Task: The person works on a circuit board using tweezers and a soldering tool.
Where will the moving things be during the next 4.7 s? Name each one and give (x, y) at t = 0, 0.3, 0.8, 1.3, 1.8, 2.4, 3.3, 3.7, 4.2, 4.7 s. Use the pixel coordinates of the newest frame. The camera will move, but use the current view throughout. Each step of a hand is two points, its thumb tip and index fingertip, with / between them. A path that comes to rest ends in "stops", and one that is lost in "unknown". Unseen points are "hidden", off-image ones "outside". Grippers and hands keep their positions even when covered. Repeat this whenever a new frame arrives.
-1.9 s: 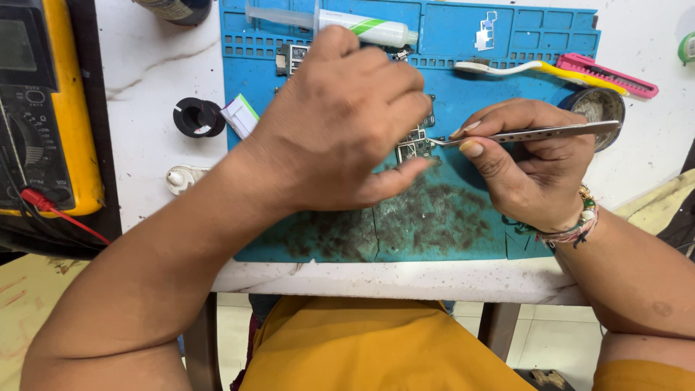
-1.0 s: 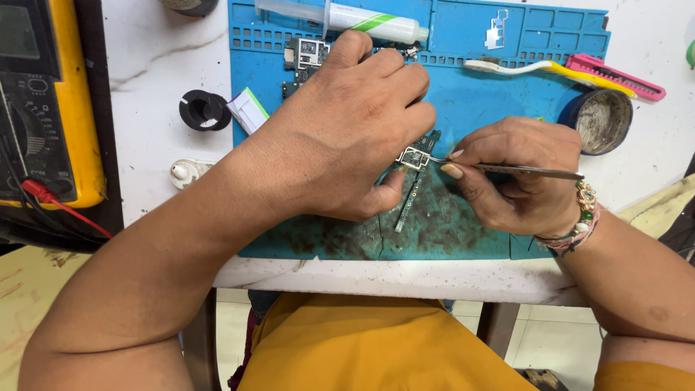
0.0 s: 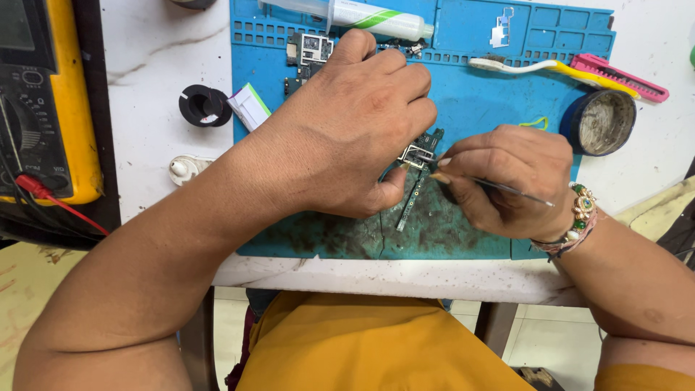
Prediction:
metal tweezers: (490, 184) (490, 183) (492, 181) (490, 179) (492, 177) (492, 180) (500, 178) (520, 164) (493, 176) (491, 178)
left hand: (396, 170)/(402, 130) (395, 170)/(401, 130) (397, 170)/(401, 130) (397, 171)/(401, 129) (397, 172)/(401, 130) (397, 172)/(402, 130) (397, 172)/(402, 133) (406, 180)/(397, 134) (397, 197)/(399, 139) (401, 198)/(402, 137)
right hand: (444, 166)/(452, 166) (443, 165)/(453, 165) (448, 163)/(453, 163) (445, 162)/(456, 160) (446, 160)/(456, 160) (445, 166)/(454, 165) (445, 167)/(458, 164) (462, 149)/(478, 146) (447, 164)/(455, 160) (442, 164)/(455, 160)

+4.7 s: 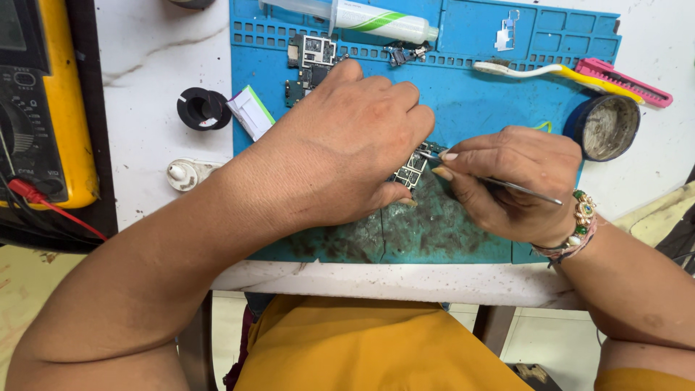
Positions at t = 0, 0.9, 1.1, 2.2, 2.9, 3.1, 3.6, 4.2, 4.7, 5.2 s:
metal tweezers: (492, 180) (490, 181) (490, 181) (488, 181) (487, 185) (488, 187) (488, 181) (507, 171) (508, 178) (492, 185)
left hand: (401, 200)/(403, 140) (403, 201)/(404, 138) (403, 200)/(404, 137) (401, 199)/(402, 137) (402, 202)/(404, 140) (403, 203)/(403, 140) (402, 202)/(402, 138) (411, 199)/(395, 132) (381, 189)/(406, 126) (386, 183)/(398, 138)
right hand: (443, 166)/(456, 162) (444, 166)/(453, 162) (445, 166)/(452, 162) (441, 167)/(451, 163) (443, 171)/(456, 167) (444, 173)/(453, 169) (441, 168)/(454, 164) (454, 158)/(468, 155) (454, 164)/(468, 160) (440, 172)/(452, 168)

